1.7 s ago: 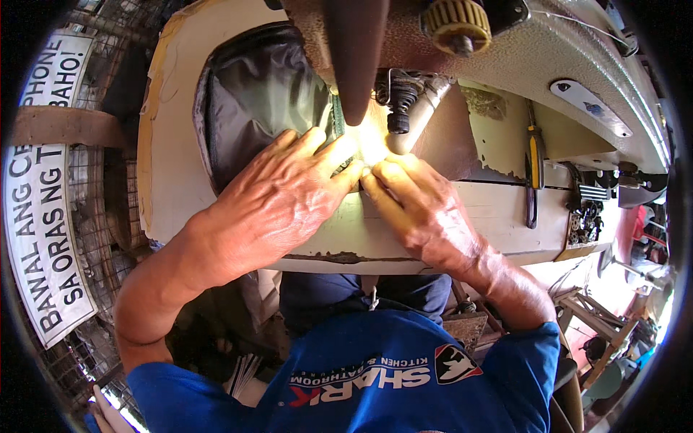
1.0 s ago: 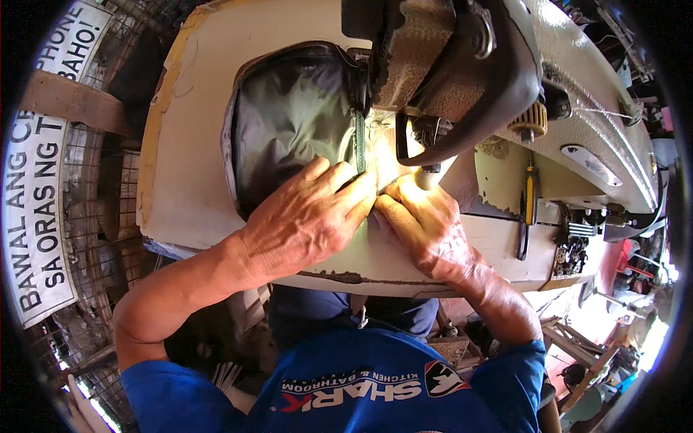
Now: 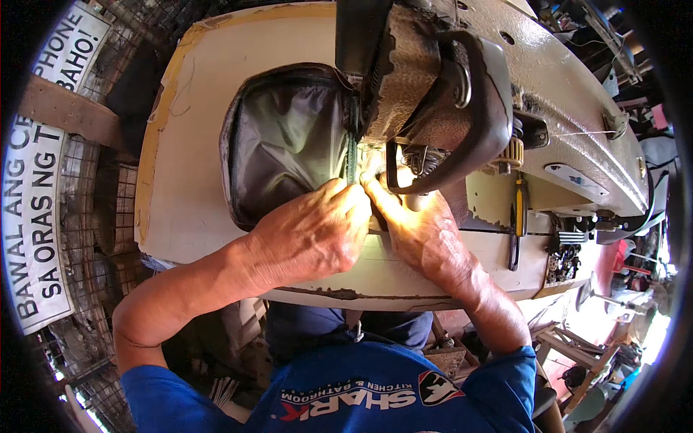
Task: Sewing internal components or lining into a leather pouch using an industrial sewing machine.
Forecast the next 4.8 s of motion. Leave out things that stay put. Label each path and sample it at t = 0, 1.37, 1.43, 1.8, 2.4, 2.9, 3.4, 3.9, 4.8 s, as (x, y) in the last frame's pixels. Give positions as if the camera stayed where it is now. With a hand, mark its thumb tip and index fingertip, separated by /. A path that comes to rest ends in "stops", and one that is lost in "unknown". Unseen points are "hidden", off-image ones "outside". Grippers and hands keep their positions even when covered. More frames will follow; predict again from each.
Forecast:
brown leather pouch with gray lining: (323, 143) (318, 153) (319, 152) (322, 153) (317, 143) (310, 138) (295, 127) (298, 133) (327, 129)
left hand: (340, 234)/(352, 214) (339, 240)/(348, 215) (339, 241)/(348, 214) (341, 241)/(352, 214) (341, 233)/(359, 204) (303, 227)/(337, 191) (313, 215)/(335, 194) (315, 216)/(334, 202) (318, 207)/(338, 190)
right hand: (380, 209)/(368, 179) (393, 254)/(375, 219) (392, 253)/(374, 220) (393, 253)/(375, 218) (390, 247)/(375, 208) (385, 252)/(370, 216) (386, 256)/(372, 223) (386, 258)/(371, 221) (376, 238)/(374, 205)

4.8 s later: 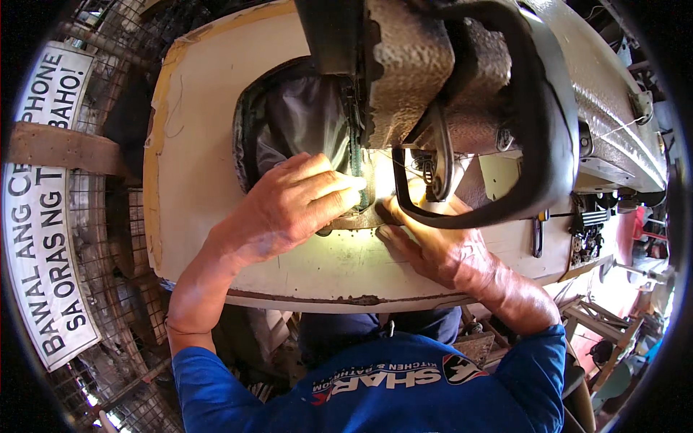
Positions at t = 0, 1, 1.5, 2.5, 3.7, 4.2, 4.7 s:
brown leather pouch with gray lining: (327, 130) (319, 126) (316, 119) (302, 126) (320, 122) (314, 111) (304, 105)
left hand: (329, 214)/(348, 194) (340, 217)/(355, 191) (335, 207)/(348, 185) (342, 228)/(353, 193) (352, 214)/(366, 190) (346, 199)/(357, 179) (339, 206)/(347, 182)
right hand: (394, 238)/(387, 204) (395, 227)/(378, 189) (404, 241)/(388, 210) (387, 239)/(379, 211) (385, 234)/(379, 196) (385, 216)/(391, 201) (394, 219)/(397, 210)

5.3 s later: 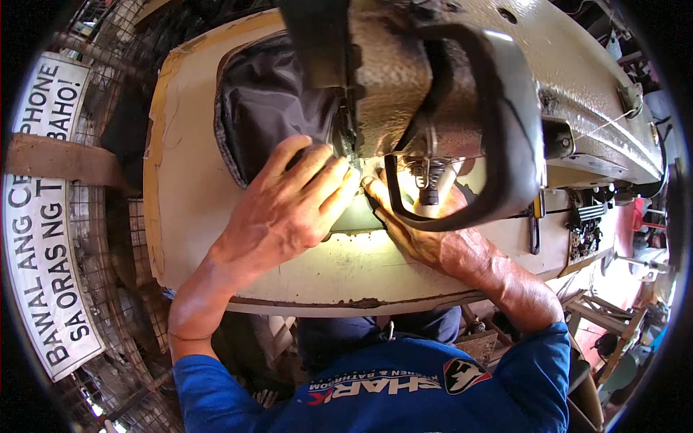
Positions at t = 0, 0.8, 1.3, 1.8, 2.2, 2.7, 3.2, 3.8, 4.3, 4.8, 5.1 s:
brown leather pouch with gray lining: (305, 110) (300, 100) (299, 99) (300, 100) (304, 102) (293, 98) (286, 96) (285, 103) (289, 112) (298, 104) (284, 95)
left hand: (328, 210)/(341, 184) (333, 211)/(341, 191) (328, 194)/(338, 177) (332, 190)/(341, 172) (338, 197)/(341, 178) (338, 192)/(341, 179) (333, 183)/(333, 177) (330, 195)/(324, 188) (340, 198)/(334, 179) (345, 191)/(336, 164) (338, 175)/(335, 162)
right hand: (392, 215)/(395, 205) (399, 223)/(383, 202) (397, 212)/(392, 192) (389, 216)/(385, 189) (381, 219)/(397, 204) (437, 129)/(436, 116) (451, 158)/(462, 133) (385, 202)/(386, 195) (386, 206)/(386, 199) (427, 211)/(424, 195) (662, 173)/(665, 148)

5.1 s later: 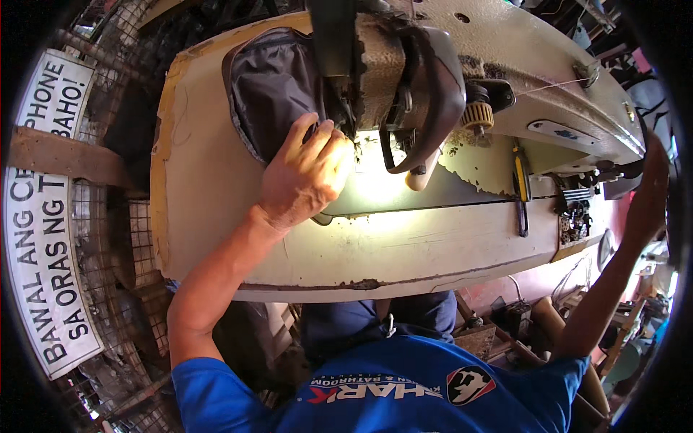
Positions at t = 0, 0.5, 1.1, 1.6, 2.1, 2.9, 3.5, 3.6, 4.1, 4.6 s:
brown leather pouch with gray lining: (295, 91) (294, 92) (245, 107) (224, 148) (245, 223) (245, 223) (228, 241) (224, 244) (241, 243) (251, 252)
dark thread snips: (522, 213) (522, 213) (522, 213) (522, 213) (513, 232) (443, 219) (504, 215) stops
left hand: (340, 166)/(337, 155) (342, 161)/(353, 132) (268, 151)/(281, 124) (254, 190)/(250, 184) (333, 165)/(323, 160) (290, 118)/(277, 103) (200, 286)/(215, 272) (205, 281)/(215, 271) (216, 164)/(200, 128) (208, 149)/(214, 129)
right hand: (648, 154)/(649, 130) (623, 181)/(629, 173) (631, 158)/(629, 156) (533, 205)/(545, 192) (513, 243)/(510, 219) (436, 223)/(441, 210) (340, 247)/(324, 220) (295, 253)/(276, 216) (301, 264)/(287, 218) (304, 261)/(299, 213)

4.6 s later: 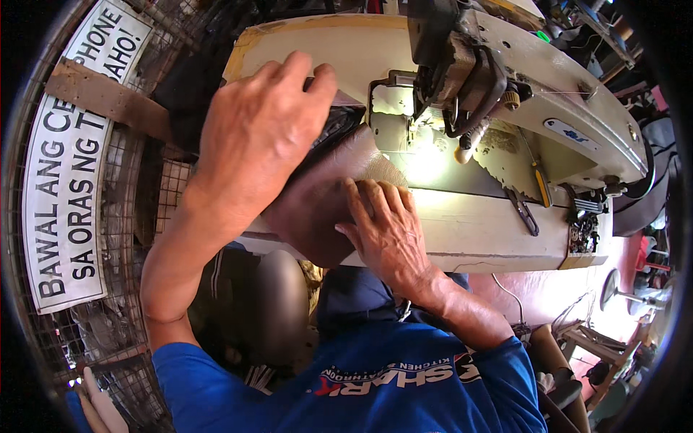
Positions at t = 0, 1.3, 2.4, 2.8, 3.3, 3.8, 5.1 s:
brown leather pouch with gray lining: (323, 189) (388, 236) (379, 236) (378, 232) (388, 233) (392, 228) (398, 220)
left hand: (301, 100)/(312, 84) (369, 163)/(360, 159) (392, 157)/(393, 146) (386, 161)/(392, 142) (387, 153)/(376, 147) (383, 152)/(374, 148) (402, 156)/(407, 153)
right hand: (345, 227)/(350, 181) (403, 249)/(395, 211) (389, 239)/(388, 206) (391, 241)/(388, 208) (411, 232)/(400, 199) (418, 233)/(402, 198) (416, 194)/(425, 168)

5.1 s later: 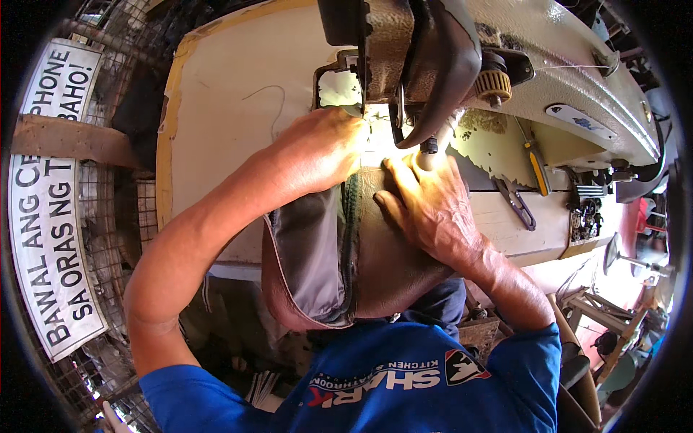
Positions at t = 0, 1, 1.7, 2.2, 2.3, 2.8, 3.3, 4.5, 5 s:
brown leather pouch with gray lining: (357, 240) (366, 228) (362, 232) (362, 231) (362, 231) (359, 233) (366, 223) (364, 214) (368, 208)
left hand: (363, 153)/(369, 147) (371, 141)/(361, 136) (370, 144)/(357, 138) (360, 143)/(348, 140) (363, 143)/(349, 138) (346, 135)/(330, 124) (368, 128)/(362, 115) (353, 124)/(350, 107) (356, 119)/(348, 109)
right hand: (385, 195)/(392, 165) (401, 160)/(397, 148) (386, 213)/(367, 178) (381, 216)/(365, 182) (384, 216)/(366, 184) (385, 222)/(370, 186) (391, 211)/(379, 177) (398, 186)/(375, 161) (399, 189)/(374, 162)

